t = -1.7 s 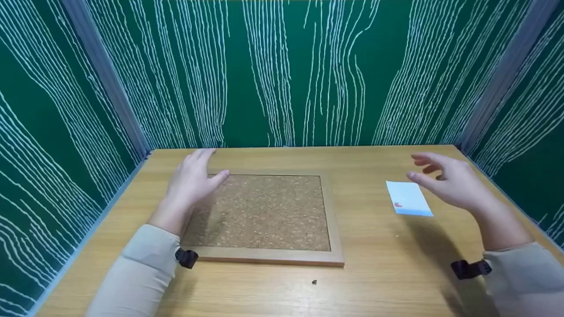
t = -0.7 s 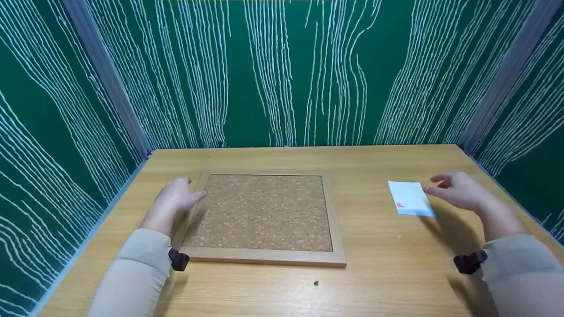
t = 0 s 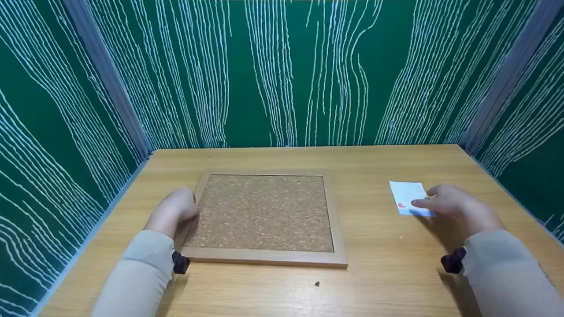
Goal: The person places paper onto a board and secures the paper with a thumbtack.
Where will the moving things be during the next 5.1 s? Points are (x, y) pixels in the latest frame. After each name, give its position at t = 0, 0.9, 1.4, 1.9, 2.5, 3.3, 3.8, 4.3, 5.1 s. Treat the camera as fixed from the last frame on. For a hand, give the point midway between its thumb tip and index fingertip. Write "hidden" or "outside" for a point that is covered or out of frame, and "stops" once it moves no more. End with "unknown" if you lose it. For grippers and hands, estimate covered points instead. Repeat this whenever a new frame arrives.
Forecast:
white note paper with blue stripe: (412, 199) (411, 209) (412, 209) (411, 209) (410, 208) (411, 208) (407, 210) (402, 196) (392, 175)
right hand: (430, 196) (423, 210) (424, 207) (426, 206) (425, 206) (426, 202) (428, 203) (427, 190) (418, 175)

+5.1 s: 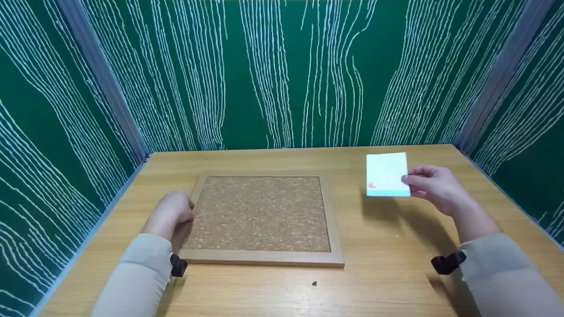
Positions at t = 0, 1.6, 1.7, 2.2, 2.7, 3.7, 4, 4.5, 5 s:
white note paper with blue stripe: (388, 174) (314, 193) (313, 194) (307, 206) (306, 213) (299, 220) stops
right hand: (413, 174) (337, 186) (336, 187) (329, 198) (328, 208) (320, 219) (321, 220) (321, 218) (327, 205)

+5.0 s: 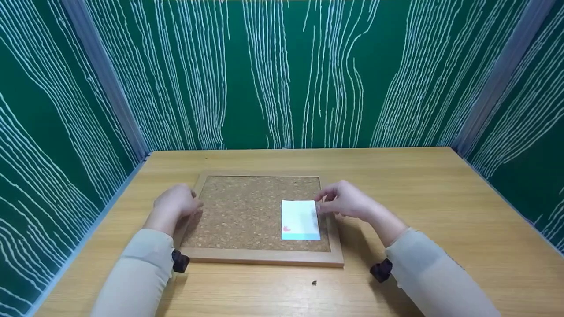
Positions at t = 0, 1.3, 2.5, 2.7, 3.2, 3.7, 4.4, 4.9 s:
left hand: (210, 201) (282, 199) (301, 219) stops
right hand: (327, 205) (347, 195) (342, 213) (339, 216) (330, 228) (324, 249) (323, 275) (323, 284)

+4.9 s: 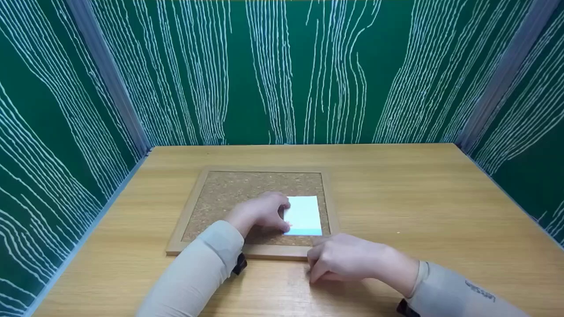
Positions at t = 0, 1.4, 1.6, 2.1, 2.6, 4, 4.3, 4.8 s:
small metal thumbtack: hidden hidden (316, 275) (320, 244) (334, 206) (323, 193) (315, 194) (306, 198)
right hand: (324, 279) (333, 274) (331, 271) (333, 241) (348, 204) (335, 190) (327, 191) (318, 197)

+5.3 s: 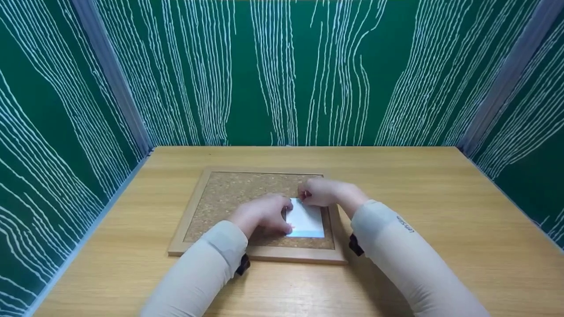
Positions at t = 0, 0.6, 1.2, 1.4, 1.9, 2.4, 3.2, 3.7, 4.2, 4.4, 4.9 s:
right hand: (314, 200) (312, 200) (312, 198) (312, 198) (314, 198) (313, 197) (312, 198) (314, 200) (312, 199) (314, 194) (319, 186)

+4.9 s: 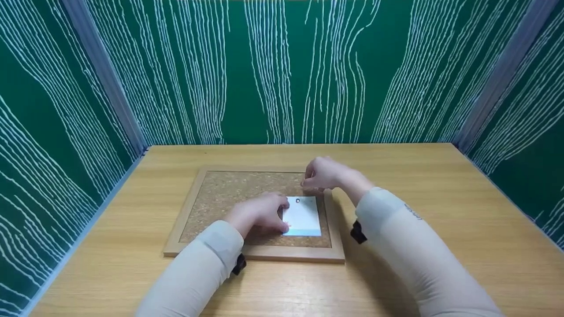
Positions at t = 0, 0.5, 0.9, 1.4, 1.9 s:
right hand: (315, 184) (312, 193) stops

